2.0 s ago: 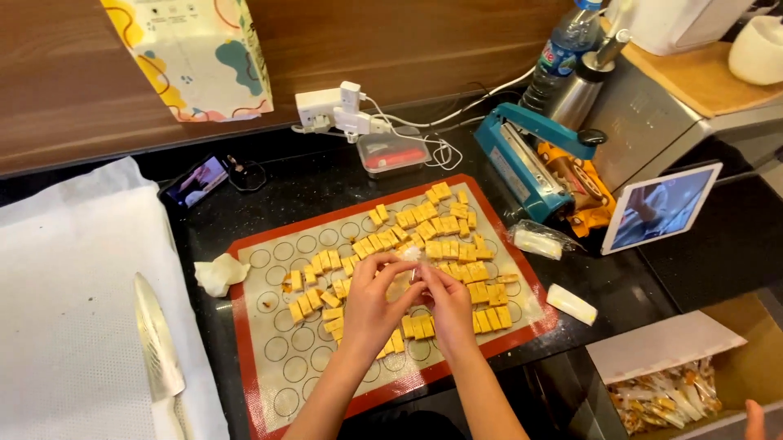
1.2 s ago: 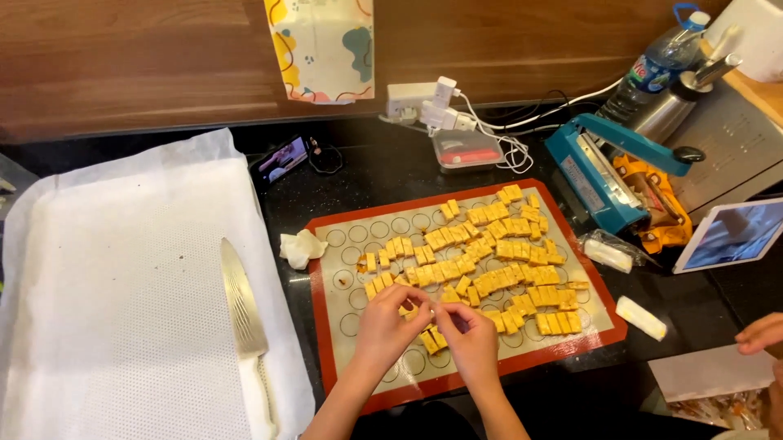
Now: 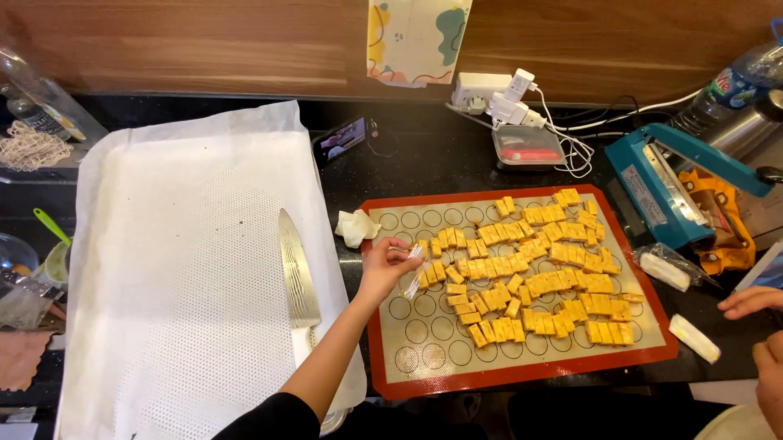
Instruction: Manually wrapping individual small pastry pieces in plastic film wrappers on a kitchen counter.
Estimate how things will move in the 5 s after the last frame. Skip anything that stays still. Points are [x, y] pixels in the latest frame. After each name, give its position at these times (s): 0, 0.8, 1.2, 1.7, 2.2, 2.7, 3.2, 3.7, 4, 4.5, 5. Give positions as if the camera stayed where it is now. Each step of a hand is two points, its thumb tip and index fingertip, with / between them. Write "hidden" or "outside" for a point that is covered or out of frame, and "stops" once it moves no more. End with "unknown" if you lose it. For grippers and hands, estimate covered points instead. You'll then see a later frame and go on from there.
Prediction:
clear plastic wrapper with white print: [415, 269] [374, 277] [288, 342] [224, 352] [407, 294] [474, 290] [458, 306] [452, 296] [454, 296] [444, 288] [429, 292]
crumpled parchment paper scrap: [356, 227] [356, 227] [347, 230] [257, 360] [247, 371] stops
left hand: [421, 259]/[407, 250] [375, 269]/[360, 266] [283, 329]/[267, 332] [223, 334]/[203, 336] [407, 286]/[396, 277] [473, 307]/[471, 292] [454, 295]/[456, 293] [444, 302]/[446, 299] [445, 300]/[446, 298] [438, 296]/[439, 295] [424, 292]/[426, 291]
right hand: [751, 323]/[725, 316] [379, 235]/[380, 212] [366, 223]/[351, 219] [267, 350]/[245, 343] [414, 292]/[411, 284] [477, 301]/[467, 296] [462, 301]/[460, 297] [455, 301]/[450, 300] [454, 301]/[450, 300] [447, 296]/[441, 294] [431, 292]/[428, 296]

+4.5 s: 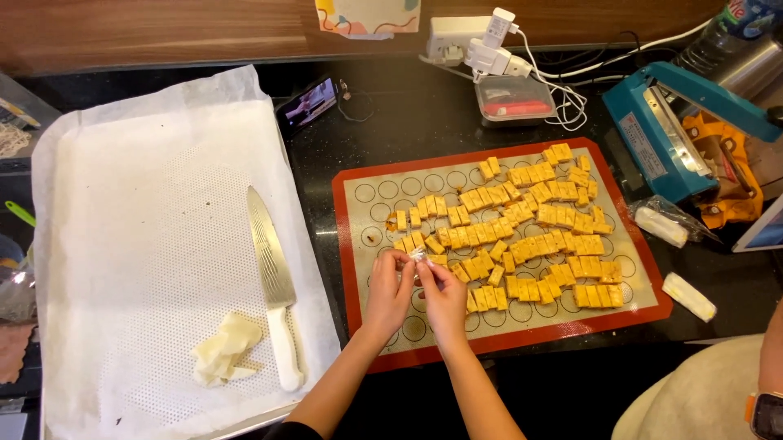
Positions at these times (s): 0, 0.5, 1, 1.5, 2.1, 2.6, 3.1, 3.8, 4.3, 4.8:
clear plastic wrapper with white print: [417, 257] [401, 262] [398, 261] [395, 263] [391, 245] [383, 247] [392, 267] [401, 266] [400, 267] [406, 261]
left hand: [410, 265]/[411, 264] [395, 262]/[398, 261] [384, 257]/[389, 256] [386, 262]/[390, 257] [379, 240]/[387, 237] [370, 242]/[381, 243] [379, 248]/[388, 256] [395, 267]/[392, 267] [391, 267]/[390, 267] [399, 264]/[397, 266]
right hand: [420, 265]/[415, 263] [404, 262]/[402, 266] [406, 268]/[407, 262] [393, 272]/[391, 269] [383, 257]/[388, 249] [396, 272]/[387, 278] [412, 277]/[402, 280] [406, 269]/[408, 267] [405, 271]/[409, 265] [411, 266]/[409, 266]

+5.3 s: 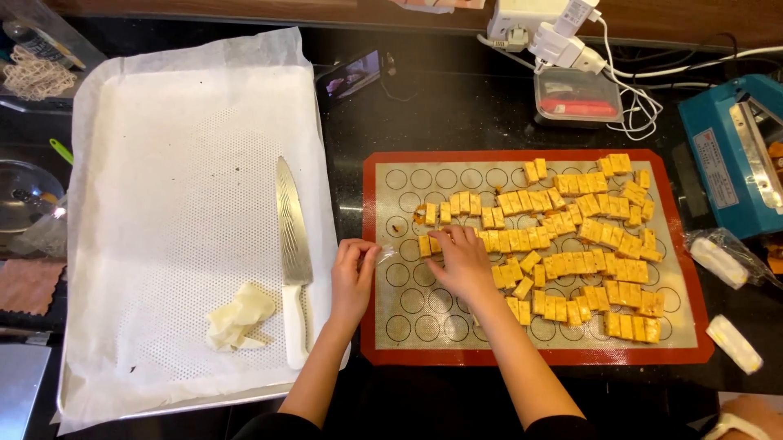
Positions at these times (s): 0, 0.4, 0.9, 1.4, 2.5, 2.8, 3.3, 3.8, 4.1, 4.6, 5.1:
clear plastic wrapper with white print: [385, 254] [381, 256] [383, 254] [393, 248] [444, 253] [450, 253] [456, 255] [462, 256] [481, 261] [517, 266] [554, 291]
small yellow pastry piece: [425, 246] [413, 253] [407, 269] [429, 266] [475, 256] [482, 262] [487, 262] [490, 261] [510, 265] [559, 273] [600, 309]
left hand: [375, 248]/[376, 252] [370, 251]/[372, 253] [372, 249]/[375, 251] [378, 243]/[383, 245] [436, 251]/[439, 245] [445, 258]/[448, 250] [447, 254]/[451, 248] [450, 250]/[453, 247] [470, 256]/[475, 253] [512, 254]/[518, 253] [544, 277]/[552, 276]
right hand: [432, 262]/[431, 235] [420, 269]/[420, 243] [420, 283]/[419, 258] [432, 276]/[442, 269] [481, 263]/[476, 264] [484, 272]/[489, 266] [488, 271]/[492, 265] [489, 270]/[492, 262] [498, 275]/[501, 269] [529, 278]/[536, 266] [584, 305]/[595, 280]

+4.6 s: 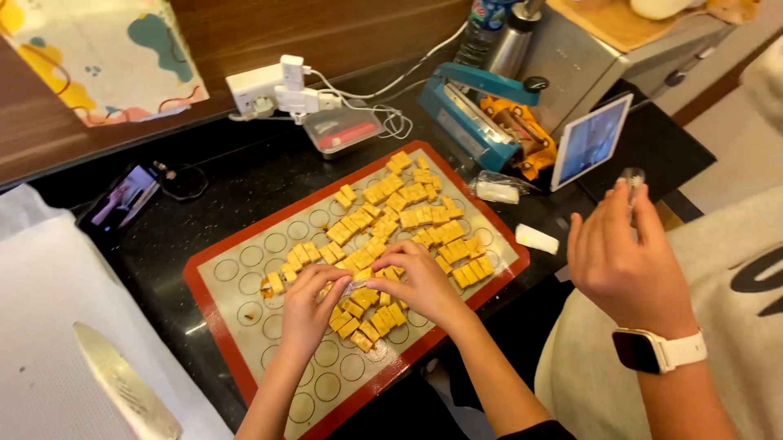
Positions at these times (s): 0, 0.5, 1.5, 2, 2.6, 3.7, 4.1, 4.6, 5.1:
clear plastic wrapper with white print: [357, 284] [387, 283] [377, 289] [379, 284] [361, 295] [356, 291] [347, 291] [315, 297] [251, 323]
small yellow pastry piece: [362, 279] [388, 282] [378, 290] [380, 287] [363, 301] [357, 299] [348, 297] [319, 302] [258, 326]
left hand: [347, 277]/[352, 273] [380, 279]/[386, 274] [380, 288]/[383, 283] [384, 290]/[387, 285] [360, 279]/[370, 281] [364, 287]/[360, 275] [353, 286]/[353, 275] [318, 291]/[312, 286] [239, 310]/[239, 314]
right hand: [370, 288]/[372, 274] [411, 285]/[412, 259] [413, 290]/[403, 263] [405, 293]/[393, 272] [399, 288]/[398, 267] [409, 288]/[399, 278] [411, 283]/[401, 275] [406, 286]/[393, 281] [388, 286]/[375, 283]

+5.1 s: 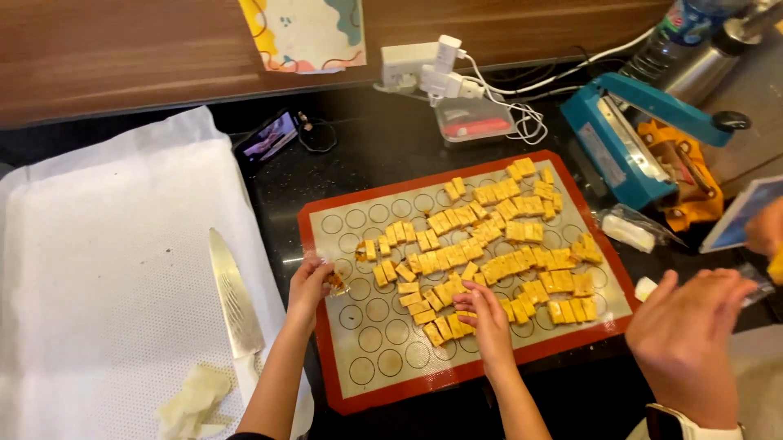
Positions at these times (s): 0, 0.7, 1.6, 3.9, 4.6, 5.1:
clear plastic wrapper with white print: [330, 276] [330, 256] [314, 254] [314, 247] stops
small yellow pastry piece: [335, 281] [331, 263] [318, 257] stops
left hand: [332, 263]/[330, 266] [330, 245]/[318, 242] [295, 277]/[293, 271] unknown
right hand: [475, 292]/[461, 284] [488, 296]/[474, 294] [469, 293]/[462, 300] [624, 246]/[653, 251] [638, 243]/[666, 246] [622, 278]/[642, 286]

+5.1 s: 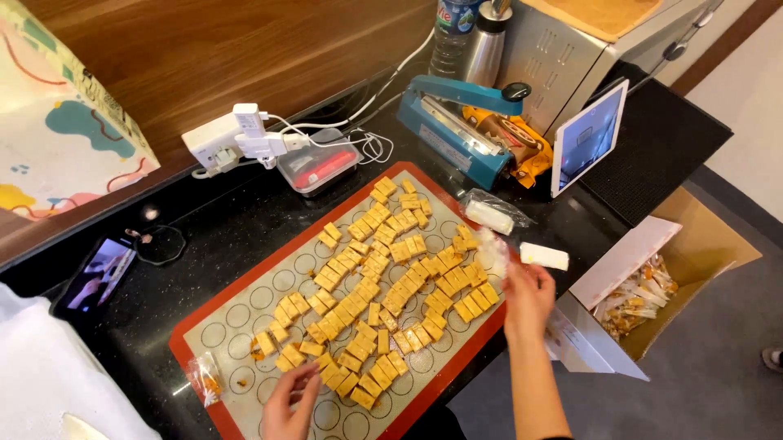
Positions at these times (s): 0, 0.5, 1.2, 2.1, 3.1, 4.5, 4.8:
clear plastic wrapper with white print: [492, 253] [315, 350] [288, 390] [246, 428] [270, 425] [253, 415] [224, 427]
left hand: [317, 375]/[318, 361] [299, 336]/[312, 333] [272, 384]/[279, 387] [253, 429]/[237, 436] [284, 434]/[265, 432] [243, 421]/[246, 415] [214, 437]/[218, 433]
right hand: [508, 268]/[528, 266] [345, 362]/[359, 339] [325, 395]/[328, 371] [308, 400]/[304, 387] [281, 423]/[264, 396] [274, 374]/[274, 358] [256, 372]/[279, 354]

